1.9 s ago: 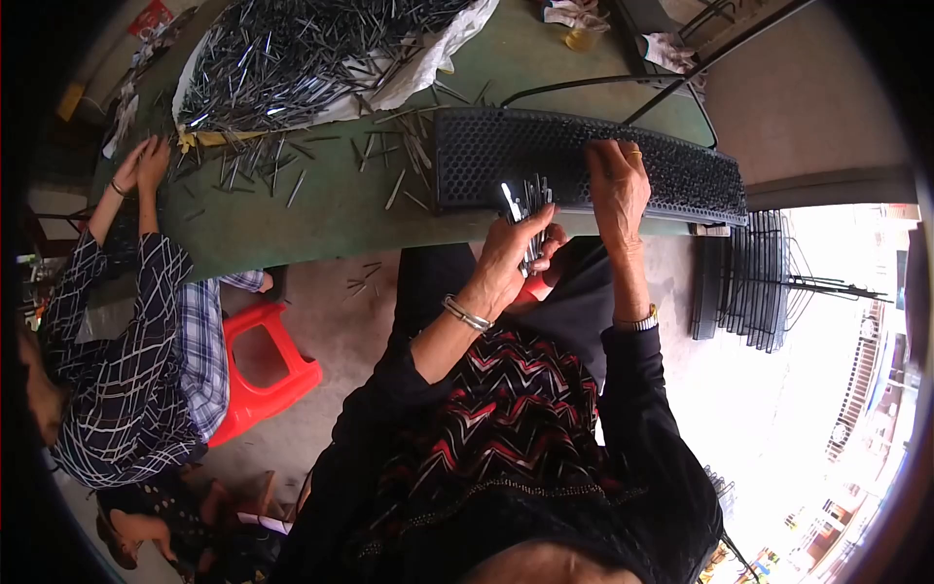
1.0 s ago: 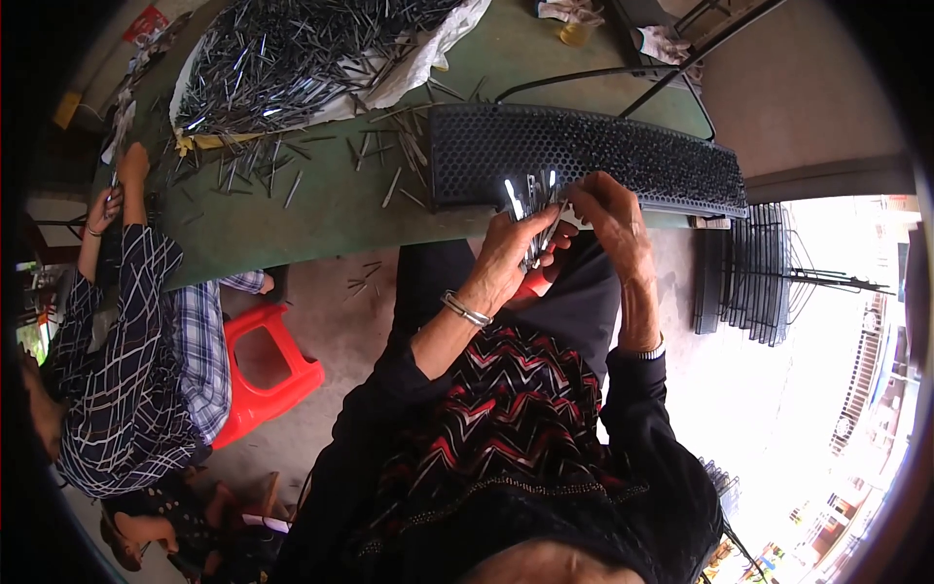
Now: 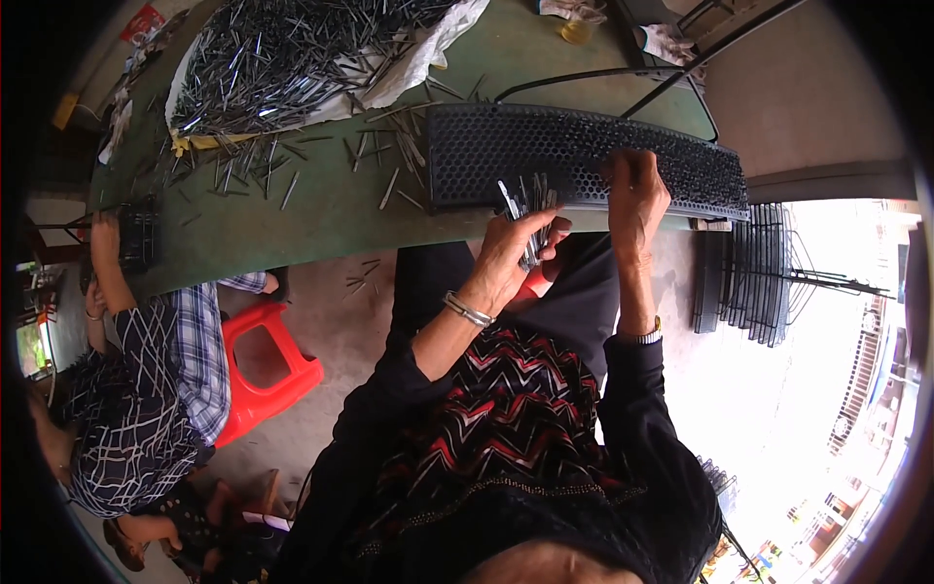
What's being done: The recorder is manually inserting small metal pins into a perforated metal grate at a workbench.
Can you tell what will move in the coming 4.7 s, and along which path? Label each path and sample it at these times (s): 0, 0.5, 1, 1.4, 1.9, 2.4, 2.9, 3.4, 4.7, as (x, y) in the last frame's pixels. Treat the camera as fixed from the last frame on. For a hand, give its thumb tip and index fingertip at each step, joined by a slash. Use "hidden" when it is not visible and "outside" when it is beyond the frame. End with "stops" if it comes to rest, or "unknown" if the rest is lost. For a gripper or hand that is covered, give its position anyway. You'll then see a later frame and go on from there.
bundle of metal pins: (530, 216) (530, 208) (533, 203) (540, 205) (538, 208) (541, 208) (557, 217) (549, 216) (555, 221)
left hand: (551, 208)/(558, 209) (556, 201)/(561, 198) (559, 204)/(563, 204) (569, 209)/(570, 209) (564, 207)/(565, 214) (566, 206)/(569, 214) (584, 225)/(587, 230) (579, 215)/(583, 225) (582, 215)/(590, 215)
right hand: (623, 158)/(622, 156) (605, 154)/(607, 154) (573, 188)/(569, 180) (579, 189)/(579, 193) (637, 162)/(636, 163) (620, 167)/(621, 166) (590, 191)/(591, 197) (653, 173)/(649, 174) (641, 166)/(637, 164)

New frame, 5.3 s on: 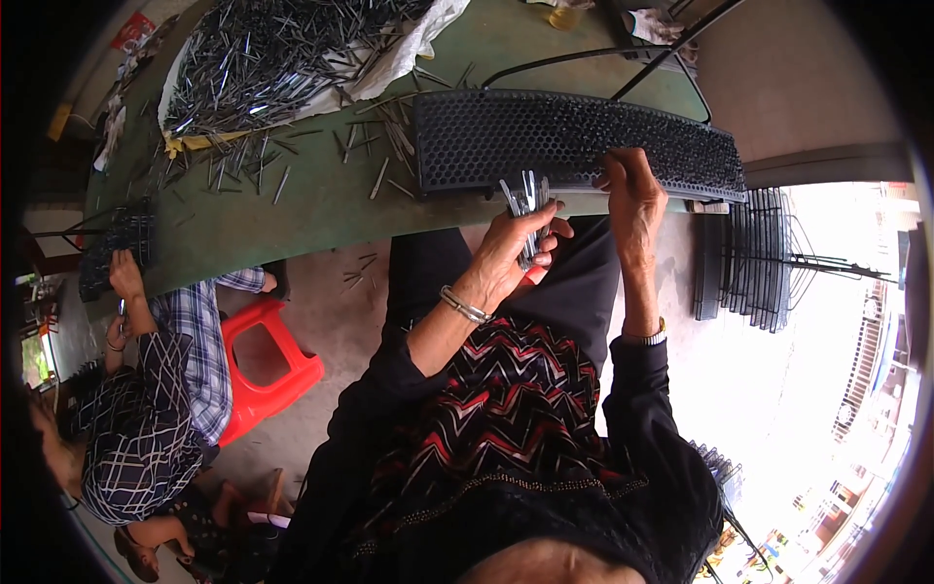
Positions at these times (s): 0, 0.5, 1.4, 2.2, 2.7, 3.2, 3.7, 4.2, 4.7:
left hand: (553, 204)/(560, 209) (552, 206)/(559, 211) (555, 207)/(565, 211) (562, 205)/(565, 207) (568, 204)/(569, 212) (551, 212)/(554, 221) (540, 204)/(540, 211) (544, 223)/(549, 236) (540, 218)/(544, 231)
right hand: (611, 161)/(610, 158) (612, 155)/(610, 153) (603, 154)/(601, 149) (601, 152)/(604, 151) (587, 205)/(586, 208) (619, 190)/(613, 192) (551, 239)/(556, 224) (557, 212)/(554, 214) (575, 204)/(572, 207)

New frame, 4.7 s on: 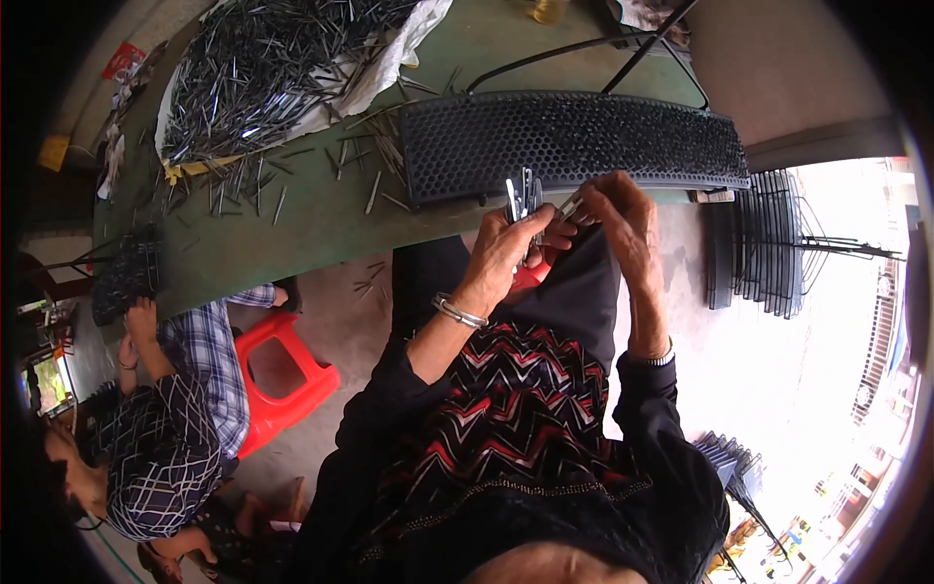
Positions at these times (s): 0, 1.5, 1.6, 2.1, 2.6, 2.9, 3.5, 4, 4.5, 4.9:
left hand: (552, 208)/(559, 221) (542, 200)/(548, 204) (540, 200)/(548, 202) (548, 203)/(554, 203) (554, 208)/(558, 212) (547, 195)/(555, 207) (537, 190)/(546, 194) (541, 193)/(551, 197) (550, 201)/(554, 210) (552, 204)/(562, 221)
right hand: (588, 192)/(586, 195) (586, 136)/(589, 136) (578, 139)/(582, 138) (578, 145)/(584, 140) (566, 193)/(568, 194) (568, 190)/(565, 189) (583, 127)/(585, 125) (575, 136)/(576, 128) (560, 183)/(558, 183) (567, 191)/(566, 192)

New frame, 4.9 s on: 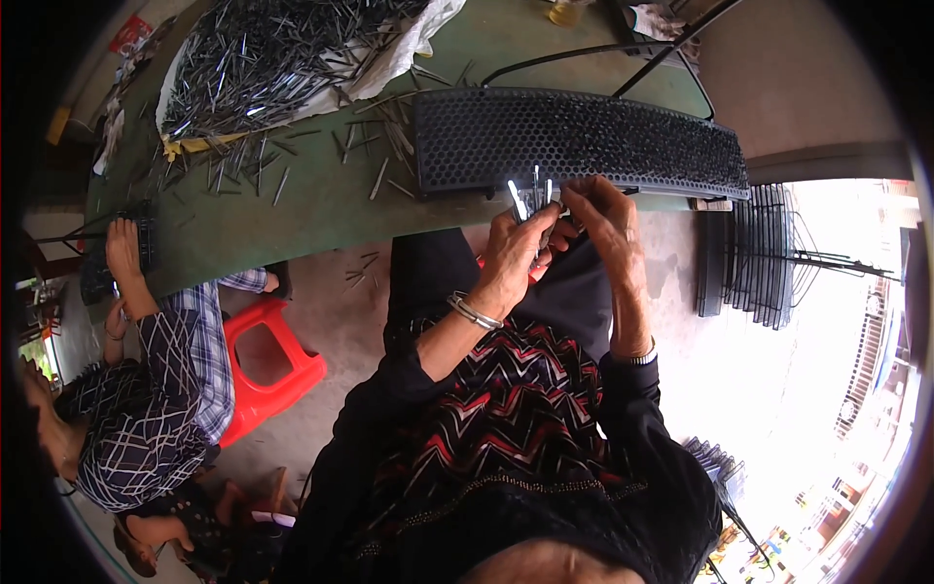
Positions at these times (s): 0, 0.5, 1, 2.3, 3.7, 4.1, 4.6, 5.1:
bundle of metal pins: (531, 206) (528, 202) (519, 202) (374, 178) (450, 181) (517, 231) (513, 226) (490, 208)
left hand: (554, 203)/(562, 221) (550, 202)/(558, 217) (539, 195)/(548, 208) (384, 158)/(393, 159) (472, 162)/(482, 158) (553, 231)/(555, 230) (548, 229)/(554, 234) (513, 188)/(524, 201)
right hand: (570, 192)/(568, 193) (562, 199)/(564, 206) (639, 179)/(636, 178) (586, 185)/(598, 183) (579, 195)/(548, 201) (563, 213)/(554, 216) (560, 209)/(550, 213) (586, 135)/(580, 134)

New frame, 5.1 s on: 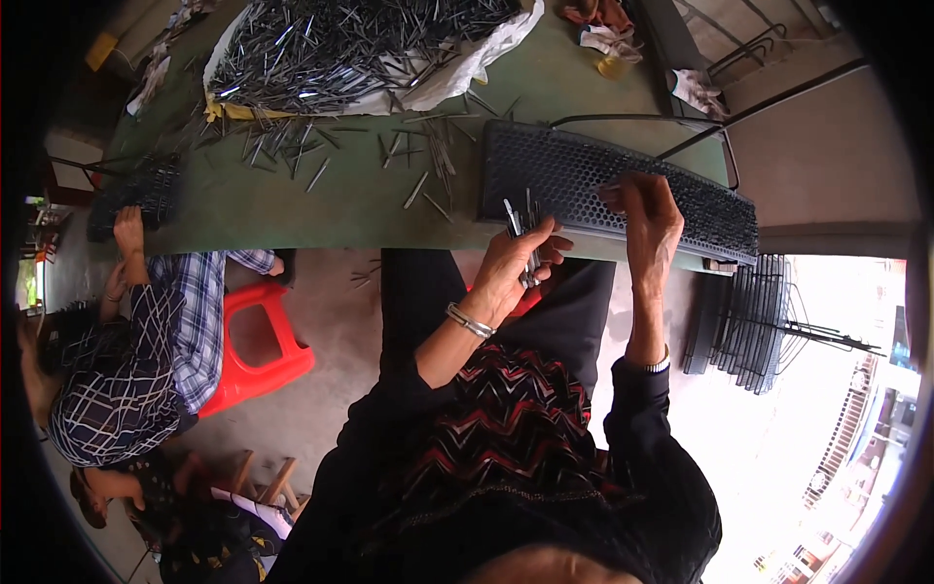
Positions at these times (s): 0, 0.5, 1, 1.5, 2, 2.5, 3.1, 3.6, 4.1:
bundle of metal pins: (524, 234) (535, 240) (541, 235) (542, 230) (544, 232) (540, 234) (550, 244) stops
left hand: (549, 219)/(556, 232) (547, 218)/(564, 224) (559, 221)/(573, 232) (563, 221)/(573, 233) (575, 225)/(578, 235) (568, 217)/(576, 223) (570, 229)/(583, 233) (569, 223)/(583, 232) (567, 218)/(580, 224)
right hand: (624, 182)/(619, 180) (616, 142)/(614, 138) (615, 139)/(613, 132) (601, 150)/(599, 137) (581, 217)/(581, 217) (618, 190)/(611, 189) (627, 152)/(628, 147) (612, 152)/(615, 149) (608, 161)/(618, 157)

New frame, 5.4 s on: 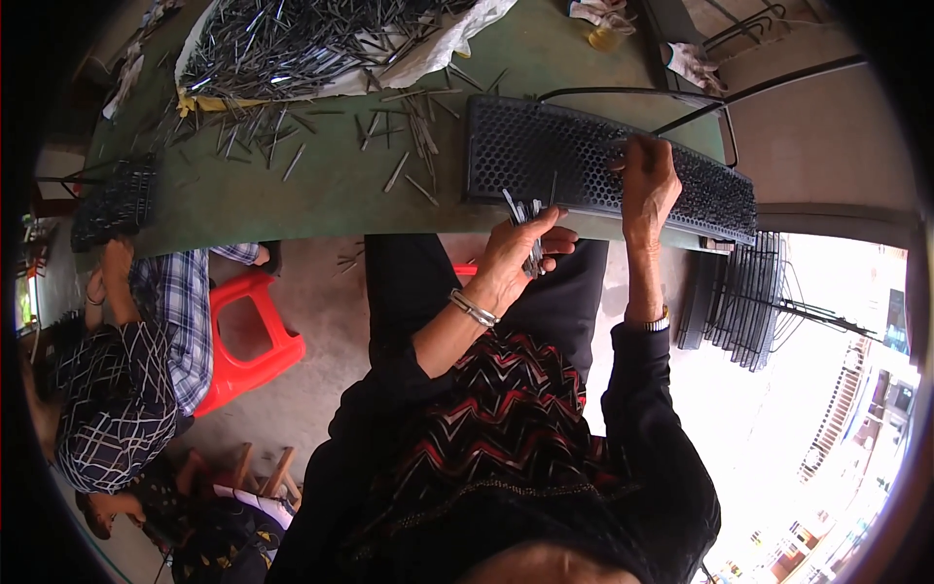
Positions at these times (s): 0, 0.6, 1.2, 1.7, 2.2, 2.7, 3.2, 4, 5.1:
left hand: (553, 209)/(561, 216) (560, 214)/(569, 222) (573, 225)/(579, 236) (566, 214)/(575, 220) (568, 218)/(573, 229) (554, 208)/(562, 216) (557, 213)/(564, 218) (555, 199)/(562, 204) (553, 211)/(562, 209)
right hand: (635, 143)/(635, 141) (619, 142)/(619, 140) (586, 191)/(581, 188) (634, 155)/(632, 151) (612, 173)/(613, 164) (633, 180)/(632, 179) (633, 156)/(634, 156) (581, 129)/(591, 128) (622, 137)/(622, 136)

